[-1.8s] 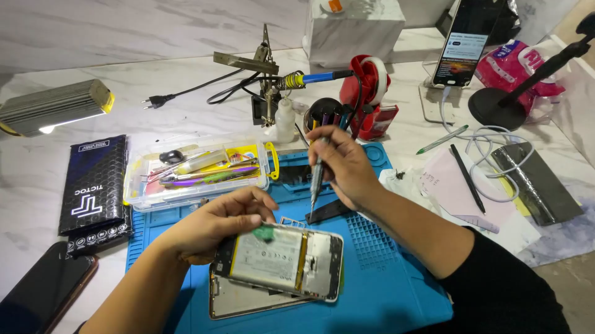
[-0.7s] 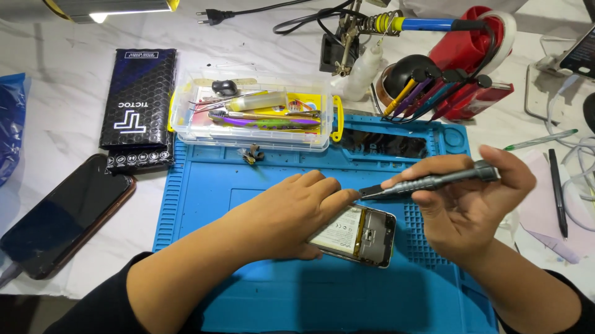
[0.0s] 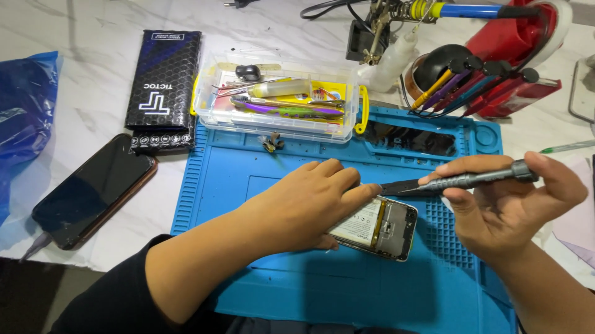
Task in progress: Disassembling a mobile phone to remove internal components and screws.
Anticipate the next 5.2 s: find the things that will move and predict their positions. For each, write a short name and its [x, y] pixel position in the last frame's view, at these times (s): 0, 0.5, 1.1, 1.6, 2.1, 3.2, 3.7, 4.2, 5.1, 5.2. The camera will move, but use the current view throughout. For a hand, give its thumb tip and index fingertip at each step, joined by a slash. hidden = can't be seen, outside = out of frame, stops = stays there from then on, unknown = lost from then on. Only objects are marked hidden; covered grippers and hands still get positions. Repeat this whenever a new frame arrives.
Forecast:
gray precision screwdriver: [468, 180] [427, 197] [419, 192] [412, 194] [408, 182] [411, 178] [411, 182] stops
left hand: [328, 251]/[374, 190] [329, 254]/[356, 194] stops
right hand: [448, 191]/[519, 166] [403, 209]/[459, 196] [396, 206]/[449, 183] [393, 208]/[425, 188] [398, 201]/[423, 165] [415, 193]/[431, 158] [420, 194]/[432, 166] [398, 199]/[431, 169] [402, 195]/[432, 166] [414, 197]/[432, 166]

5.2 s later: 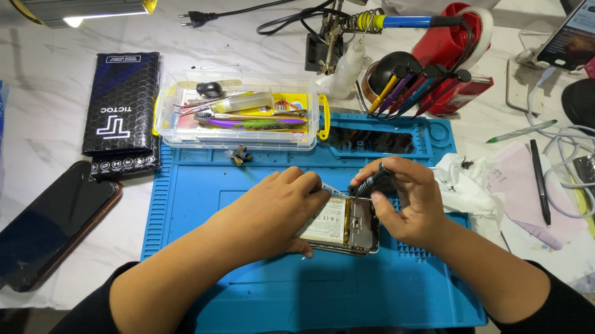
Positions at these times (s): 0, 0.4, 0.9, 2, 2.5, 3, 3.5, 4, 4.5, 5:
gray precision screwdriver: [370, 182] [369, 181] [373, 178] [372, 182] [371, 183] [371, 184] [383, 191] [389, 209] [381, 177] [363, 204]
left hand: [307, 260]/[325, 198] [307, 262]/[323, 202] [308, 262]/[325, 200] [323, 245]/[333, 203] [325, 245]/[333, 203] [325, 245]/[334, 203] [332, 236]/[343, 201] [346, 229]/[345, 215] [336, 207]/[330, 207] [326, 196]/[325, 197]
right hand: [376, 194]/[385, 164] [357, 202]/[383, 164] [367, 195]/[389, 157] [359, 204]/[389, 165] [371, 198]/[382, 164] [366, 198]/[384, 167] [370, 206]/[405, 174] [372, 224]/[421, 196] [385, 191]/[415, 151] [554, 175]/[564, 157]

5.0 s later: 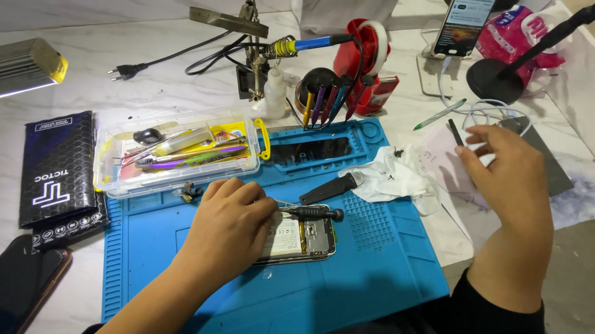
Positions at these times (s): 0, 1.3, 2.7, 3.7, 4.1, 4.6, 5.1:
black pen: [460, 146] [454, 167] [521, 186] [485, 163] stops
crumpled white tissue: [390, 178] [391, 192] [387, 206] stops
right hand: [462, 150]/[466, 133] [425, 181]/[429, 177] [454, 177]/[468, 174] [438, 166]/[446, 169] [439, 168]/[449, 169] [440, 167]/[447, 169] [440, 164]/[448, 167]

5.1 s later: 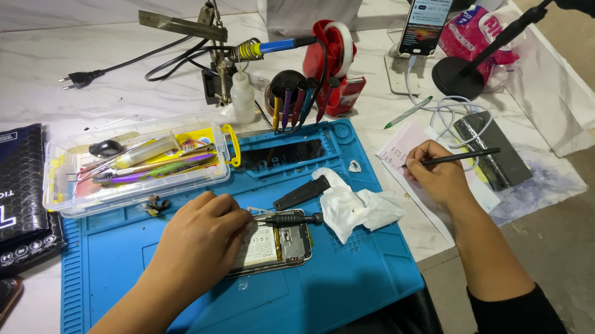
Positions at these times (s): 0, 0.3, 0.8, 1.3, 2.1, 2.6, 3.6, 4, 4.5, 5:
gray precision screwdriver: [287, 219] [281, 217] [277, 192] [291, 182] [284, 156] [289, 154] [282, 171] [304, 189] [319, 230] [296, 250]
black pen: [452, 158] [446, 129] [398, 153] stops
left hand: [249, 226]/[249, 226] [244, 222]/[249, 228] [215, 202]/[225, 220] [237, 204]/[241, 214] [215, 192]/[220, 188] [201, 192]/[196, 189] [217, 216]/[227, 210] [263, 275]/[267, 219] [260, 279]/[267, 218] [258, 278]/[268, 210]
right hand: [410, 161]/[418, 164] [426, 144]/[435, 147] [385, 213]/[411, 157] [283, 188]/[284, 177] [278, 165]/[300, 119] [284, 162]/[305, 120] [274, 191]/[293, 142] [290, 207]/[315, 166] [308, 251]/[330, 202] [291, 263]/[313, 239]

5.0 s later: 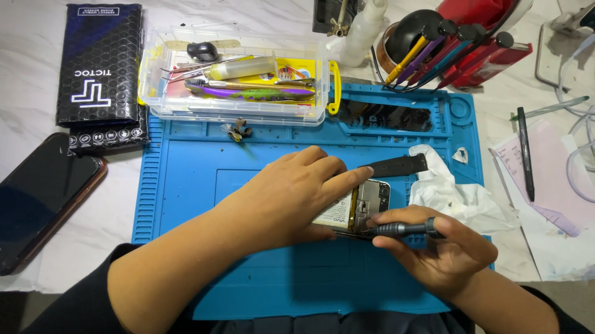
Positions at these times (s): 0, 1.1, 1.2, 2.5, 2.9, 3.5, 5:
gray precision screwdriver: [402, 229] [383, 235] [379, 240] [383, 236] [384, 234] [386, 232] [402, 228]
left hand: [329, 239]/[367, 172] [328, 237]/[366, 174] [331, 236]/[366, 175] [332, 237]/[362, 189] [344, 236]/[358, 199] [352, 235]/[355, 209] [354, 238]/[360, 220]
right hand: [379, 239]/[443, 227] [381, 251]/[401, 232] [368, 247]/[397, 243] [369, 245]/[408, 232] [389, 246]/[404, 227] [391, 245]/[408, 225] [382, 240]/[438, 225]

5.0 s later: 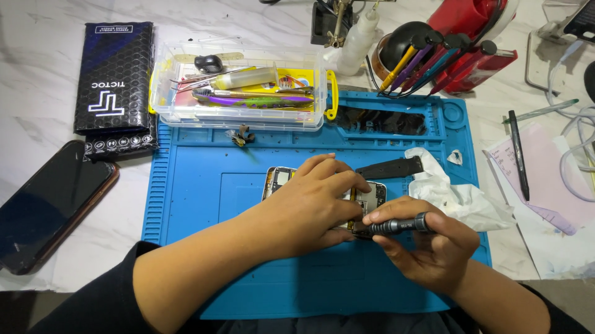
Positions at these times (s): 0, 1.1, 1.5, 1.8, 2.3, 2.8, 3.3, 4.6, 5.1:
gray precision screwdriver: [397, 225] [437, 180] [431, 180] [423, 179] [398, 164] [402, 150] [397, 160] [404, 164] [405, 159]
left hand: [354, 238]/[359, 221] [288, 159]/[304, 161] [343, 212]/[345, 178] [336, 243]/[358, 187] [335, 245]/[353, 192] [336, 242]/[358, 184] [335, 156]/[348, 136] [330, 160]/[340, 157] [330, 162]/[339, 159]
right hand: [379, 239]/[429, 220] [410, 185]/[468, 157] [403, 186]/[453, 158] [395, 188]/[443, 158] [376, 183]/[392, 145] [396, 167]/[419, 130] [381, 178]/[414, 151] [395, 185]/[426, 152] [410, 172]/[429, 141]

